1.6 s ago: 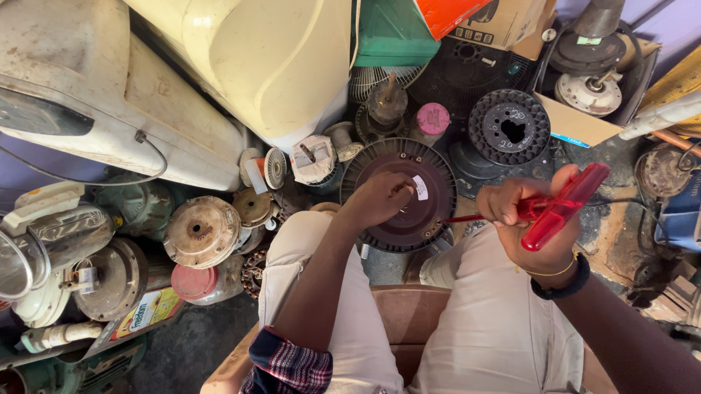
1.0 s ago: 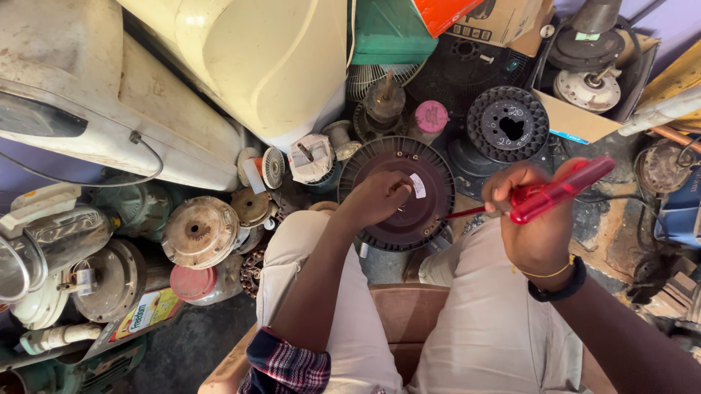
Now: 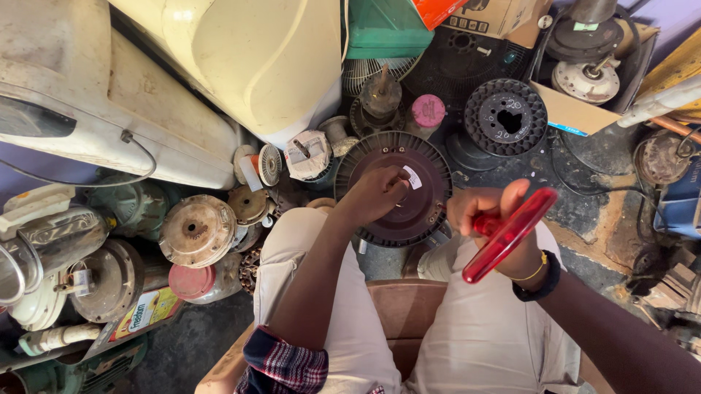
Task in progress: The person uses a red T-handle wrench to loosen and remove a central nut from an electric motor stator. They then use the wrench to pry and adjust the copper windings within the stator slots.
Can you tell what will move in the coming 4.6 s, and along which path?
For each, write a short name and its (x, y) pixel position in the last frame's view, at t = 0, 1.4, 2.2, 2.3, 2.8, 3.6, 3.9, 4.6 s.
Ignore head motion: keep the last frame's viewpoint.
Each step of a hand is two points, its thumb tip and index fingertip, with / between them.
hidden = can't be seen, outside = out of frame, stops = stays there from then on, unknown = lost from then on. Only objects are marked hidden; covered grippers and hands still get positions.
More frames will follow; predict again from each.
red T-handle wrench: (489, 225) (501, 212) (485, 224) (481, 221) (479, 238) (484, 252) (481, 233) (457, 201)
left hand: (404, 183)/(407, 182) (405, 198)/(395, 158) (413, 194)/(388, 141) (418, 178)/(390, 123) (527, 260)/(541, 234) (521, 211)/(534, 186) (558, 302)/(581, 214) (462, 218)/(465, 190)
right hand: (525, 188)/(470, 235) (553, 180)/(483, 223) (524, 193)/(459, 239) (522, 191)/(460, 235) (478, 189)/(448, 194) (467, 185)/(429, 204) (481, 198)/(440, 221) (468, 189)/(438, 177)

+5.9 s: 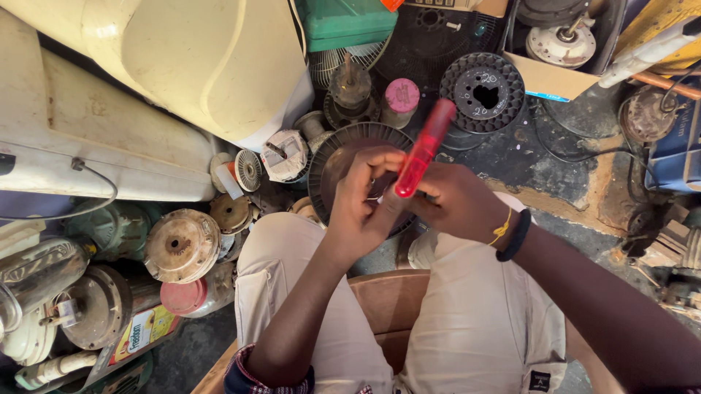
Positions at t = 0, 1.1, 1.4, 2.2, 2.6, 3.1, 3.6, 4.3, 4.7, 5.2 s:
red T-handle wrench: (414, 172) (519, 125) (513, 112) (515, 116) (478, 144) (459, 155) (465, 157) (460, 161) (444, 167) (432, 163)
left hand: (410, 187)/(399, 159) (374, 189)/(370, 173) (369, 190)/(369, 176) (382, 185)/(370, 185) (372, 189)/(362, 186) (287, 140)/(290, 142) (221, 212)/(224, 217) (202, 240)/(221, 245) (208, 153)/(210, 141) (393, 186)/(377, 160)
right hand: (410, 201)/(393, 180) (492, 112)/(480, 117) (510, 95)/(498, 100) (516, 94)/(491, 110) (456, 138)/(453, 139) (443, 159)/(436, 156) (461, 169)/(451, 162) (456, 174)/(446, 166) (446, 177)/(438, 170) (431, 172)/(426, 167)

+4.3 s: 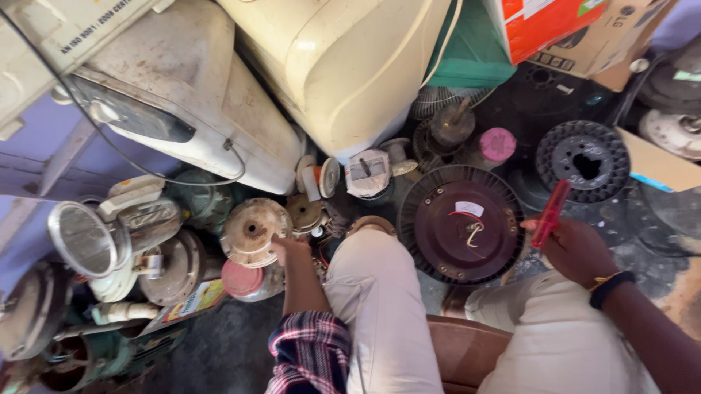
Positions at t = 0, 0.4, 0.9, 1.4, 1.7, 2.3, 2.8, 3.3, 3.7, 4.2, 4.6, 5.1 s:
red T-handle wrench: (544, 224) (524, 225) (516, 219) (534, 214) (535, 217) (535, 212) (512, 242) (511, 245) (537, 224) (537, 223) (530, 225) (530, 223)
maroon motor housing with copper-wound stator: (468, 228) (468, 228) (454, 226) (456, 228) (439, 215) (461, 224) (456, 222) (455, 222) (457, 221) (456, 221) stops
left hand: (264, 228)/(276, 237) (302, 152)/(305, 142) (471, 231)/(460, 201) (471, 213)/(466, 207) (408, 182)/(444, 189) (423, 203)/(459, 202) (389, 172)/(430, 182) (414, 177)/(423, 189) (417, 175)/(415, 170) (422, 190)/(426, 182) (416, 185)/(414, 181) (421, 183)/(416, 185)
right hand: (537, 237)/(526, 225) (524, 236)/(515, 227) (514, 229)/(508, 221) (525, 223)/(519, 217) (519, 218)/(517, 222) (511, 214)/(508, 229) (494, 221)/(495, 246) (492, 235)/(489, 246) (531, 207)/(523, 215) stops

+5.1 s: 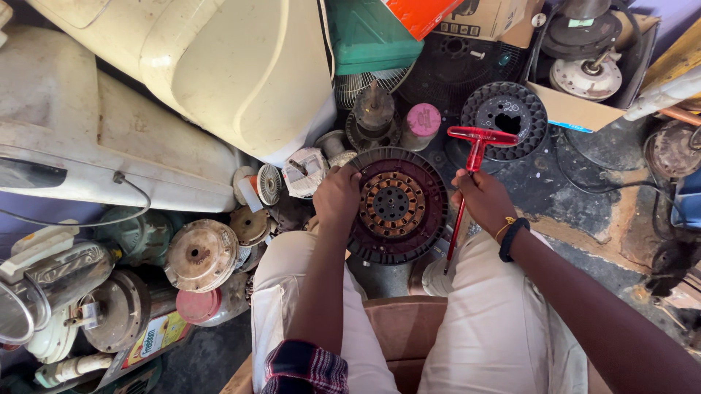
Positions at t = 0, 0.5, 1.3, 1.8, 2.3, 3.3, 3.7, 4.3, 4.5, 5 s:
red T-handle wrench: (466, 189) (466, 184) (535, 162) (537, 155) (540, 160) (523, 162) (523, 163) (509, 160) (519, 158) (528, 159)
left hand: (357, 172)/(354, 175) (360, 172)/(349, 178) (366, 173)/(353, 177) (372, 164)/(362, 175) (379, 174)/(359, 177) (384, 182)/(369, 164) (385, 186)/(373, 161) (394, 180)/(368, 166) (391, 178)/(370, 163) (381, 183)/(372, 162)
right hand: (460, 172)/(457, 186) (462, 168)/(458, 181) (541, 150)/(512, 149) (556, 131)/(530, 137) (563, 136)/(548, 137) (539, 140)/(528, 140) (540, 139)/(530, 140) (516, 144)/(513, 139) (534, 140)/(531, 137) (533, 138)/(545, 134)

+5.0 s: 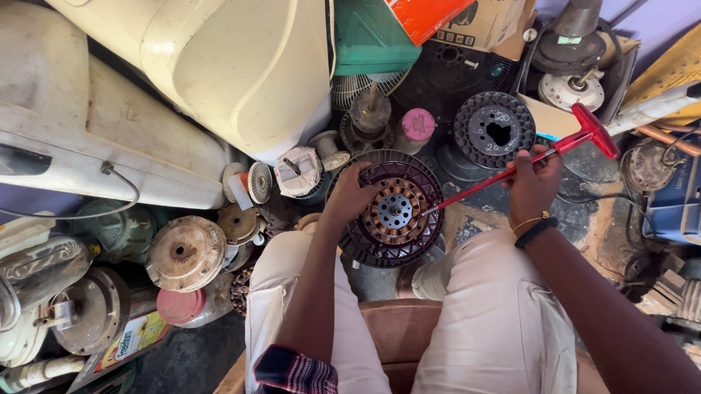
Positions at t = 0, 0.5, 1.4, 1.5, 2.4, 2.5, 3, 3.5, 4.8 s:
red T-handle wrench: (519, 167) (523, 183) (517, 184) (517, 183) (514, 184) (514, 184) (512, 185) (512, 185) (490, 185)
left hand: (375, 186)/(365, 164) (389, 188)/(362, 162) (385, 203)/(369, 159) (385, 212)/(366, 159) (386, 206)/(373, 157) (390, 197)/(373, 156) (384, 181)/(371, 160) (373, 211)/(357, 164) (387, 179)/(380, 163)
right hand: (524, 148)/(536, 144) (518, 151)/(531, 150) (511, 151)/(523, 149) (511, 151)/(522, 149) (508, 152)/(516, 152) (508, 153)/(516, 152) (507, 152)/(513, 152) (505, 153)/(512, 153) (486, 158)/(486, 161)

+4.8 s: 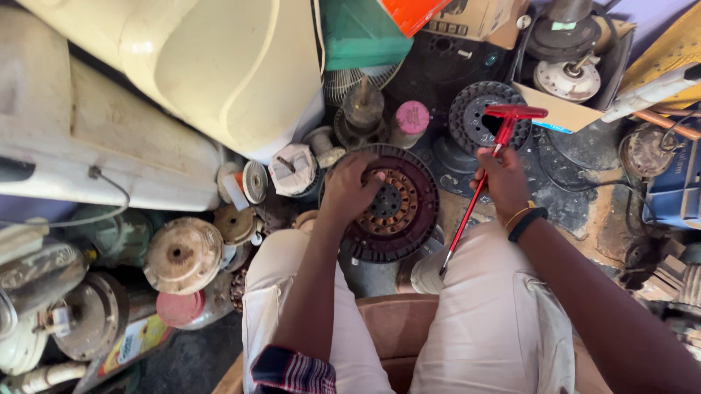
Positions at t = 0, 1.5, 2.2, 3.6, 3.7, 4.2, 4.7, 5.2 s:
left hand: (383, 174)/(375, 158) (380, 207)/(387, 191) (382, 206)/(380, 192) (378, 180)/(370, 176) (379, 198)/(384, 186) (379, 205)/(386, 196) (385, 197)/(370, 205) (379, 182)/(369, 187)

